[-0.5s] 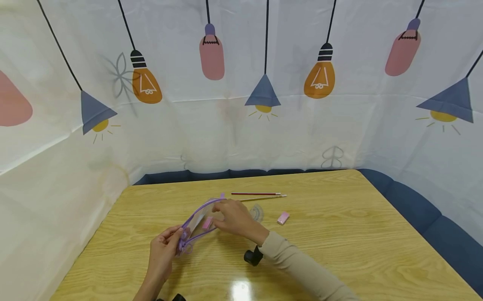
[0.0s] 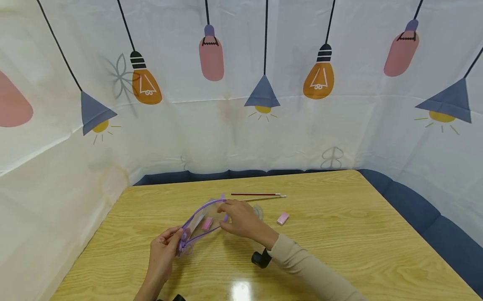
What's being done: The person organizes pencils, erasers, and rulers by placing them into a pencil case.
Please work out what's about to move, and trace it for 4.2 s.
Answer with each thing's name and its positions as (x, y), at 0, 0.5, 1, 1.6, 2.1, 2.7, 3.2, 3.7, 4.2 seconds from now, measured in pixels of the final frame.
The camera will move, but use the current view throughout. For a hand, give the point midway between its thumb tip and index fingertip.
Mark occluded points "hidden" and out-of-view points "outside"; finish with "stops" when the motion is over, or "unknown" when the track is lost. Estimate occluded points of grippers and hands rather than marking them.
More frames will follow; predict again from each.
right hand: (218, 220) (225, 219) (234, 215) (249, 211) (262, 208) (274, 209) (280, 208) (284, 211) (286, 216)

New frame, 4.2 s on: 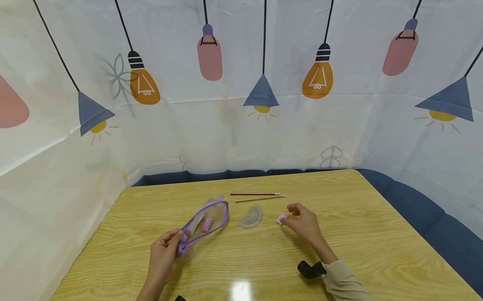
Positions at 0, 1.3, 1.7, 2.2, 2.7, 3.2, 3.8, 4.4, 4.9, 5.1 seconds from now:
light pink eraser: (282, 219) (282, 218) (282, 218) (282, 218) (281, 216) (280, 214) (277, 212) (274, 212) (271, 211) (269, 212)
right hand: (286, 216) (284, 222) (283, 223) (284, 222) (282, 219) (281, 218) (278, 216) (275, 216) (272, 215) (270, 216)

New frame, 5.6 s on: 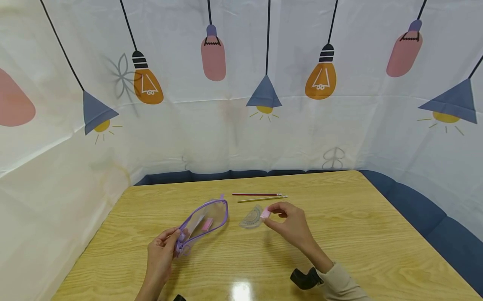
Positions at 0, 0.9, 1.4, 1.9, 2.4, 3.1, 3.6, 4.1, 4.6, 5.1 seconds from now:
light pink eraser: (266, 213) (255, 215) (246, 216) (237, 217) (231, 217) (224, 217) (220, 219) (217, 219) (214, 220) (210, 221)
right hand: (266, 218) (255, 219) (246, 221) (236, 222) (231, 222) (222, 223) (220, 224) (216, 225) (213, 226) (209, 226)

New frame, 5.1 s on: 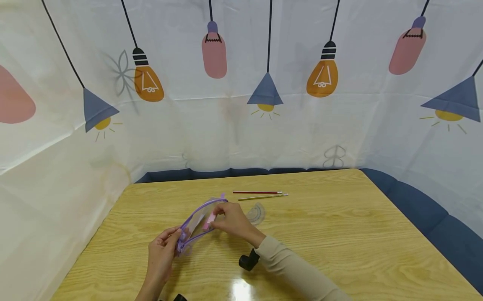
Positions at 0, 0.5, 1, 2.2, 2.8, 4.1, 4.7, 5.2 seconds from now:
right hand: (210, 224) (207, 226) (206, 228) (206, 224) (207, 221) (213, 222) (220, 218) (225, 215)

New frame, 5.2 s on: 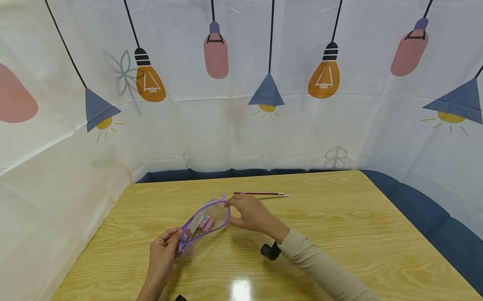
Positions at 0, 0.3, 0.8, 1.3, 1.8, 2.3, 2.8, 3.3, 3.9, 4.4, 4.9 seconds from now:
right hand: (226, 216) (231, 216) (239, 217) (245, 217) (248, 218) (250, 221) stops

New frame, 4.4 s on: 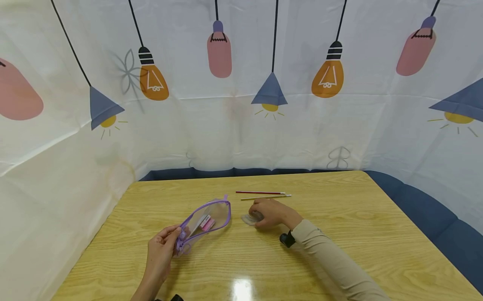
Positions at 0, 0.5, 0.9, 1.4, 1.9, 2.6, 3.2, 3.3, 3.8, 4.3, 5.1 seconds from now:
right hand: (252, 223) (252, 222) (253, 223) (254, 223) (255, 223) (254, 222) (254, 223) (253, 224) (252, 224) (248, 223) (239, 223)

